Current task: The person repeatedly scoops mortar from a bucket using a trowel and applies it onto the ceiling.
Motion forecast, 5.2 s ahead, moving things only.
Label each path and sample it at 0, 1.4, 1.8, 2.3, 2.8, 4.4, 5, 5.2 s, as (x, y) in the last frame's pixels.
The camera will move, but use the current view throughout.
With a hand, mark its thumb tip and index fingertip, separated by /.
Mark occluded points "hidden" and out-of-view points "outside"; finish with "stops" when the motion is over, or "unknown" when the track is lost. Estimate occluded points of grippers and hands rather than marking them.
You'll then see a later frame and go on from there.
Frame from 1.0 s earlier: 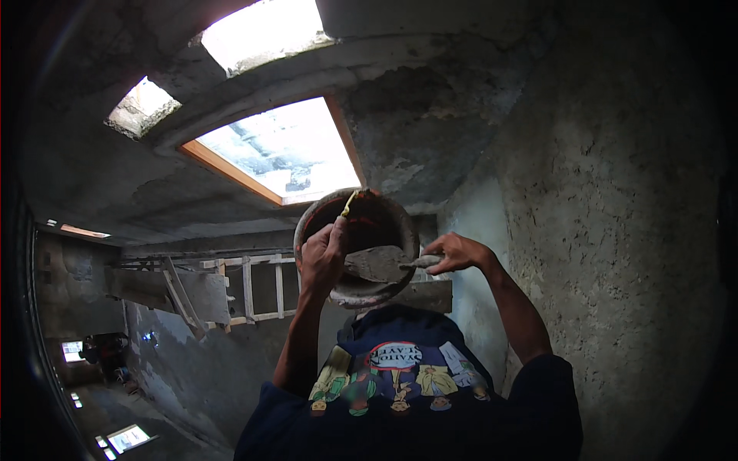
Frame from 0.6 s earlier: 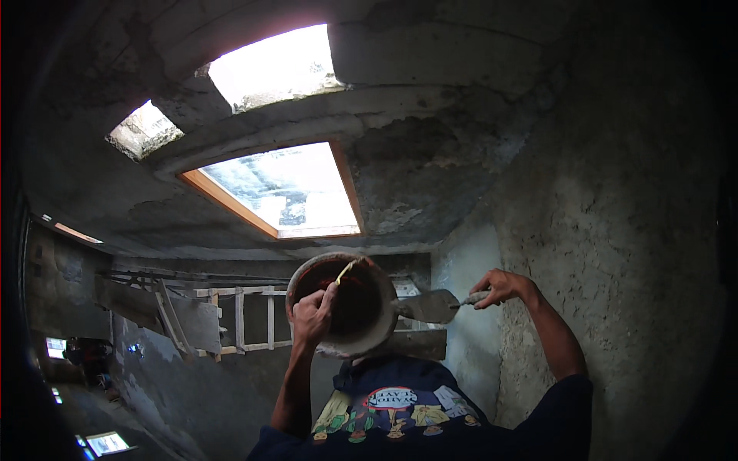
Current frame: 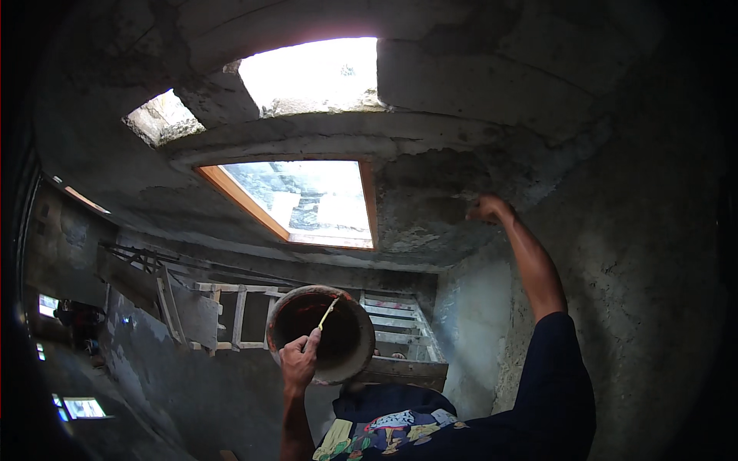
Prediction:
round mortar bucket with yellow handle: (321, 334) (329, 334) (330, 336) (339, 331) (354, 341) (371, 365) (376, 352) (378, 354)
pointed metal trowel: (454, 212) (465, 184) (464, 163) (483, 180) (487, 292) (389, 360) (391, 345) (388, 348)
left hand: (317, 330)/(310, 352) (332, 331)/(326, 354) (331, 334)/(326, 356) (341, 328)/(334, 348) (353, 333)/(349, 346) (363, 341)/(359, 363) (374, 330)/(375, 350) (386, 328)/(382, 349)
right hand: (468, 218)/(476, 213) (468, 187)/(470, 176) (469, 165)/(472, 164) (491, 201)/(494, 181) (513, 334)/(521, 316) (402, 360)/(405, 361) (405, 350)/(408, 344) (404, 343)/(413, 348)

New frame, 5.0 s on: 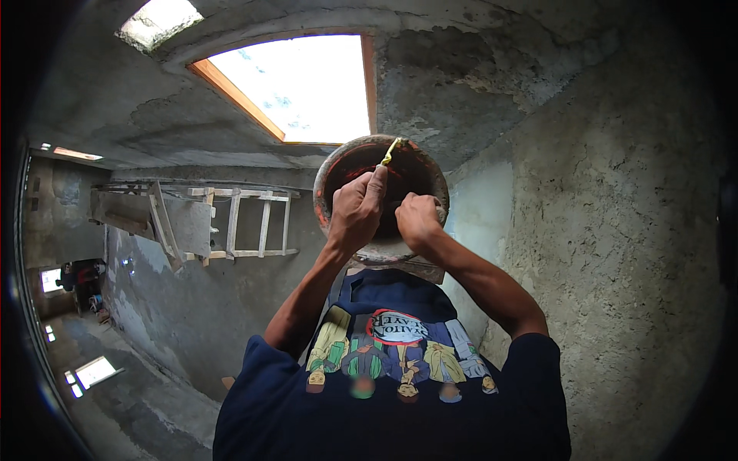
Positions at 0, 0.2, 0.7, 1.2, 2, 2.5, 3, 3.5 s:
round mortar bucket with yellow handle: (382, 198) (384, 199) (384, 185) (351, 170) (319, 192) (313, 204) (341, 189) (360, 198)
pointed metal trowel: (394, 214) (391, 217) (382, 222) (372, 197) (452, 188) (425, 100) (459, 173) (377, 196)
left hand: (380, 170)/(380, 197) (394, 165)/(388, 196) (386, 159)/(382, 194) (313, 129)/(315, 158) (317, 185)/(305, 213) (303, 198)/(298, 227) (338, 178)/(332, 206) (361, 175)/(356, 201)
right hand: (409, 219)/(413, 214) (409, 208)/(418, 216) (388, 234)/(398, 221) (427, 221)/(419, 206) (490, 188)/(487, 188) (443, 110)/(451, 106) (510, 194)/(506, 183) (394, 215)/(397, 207)

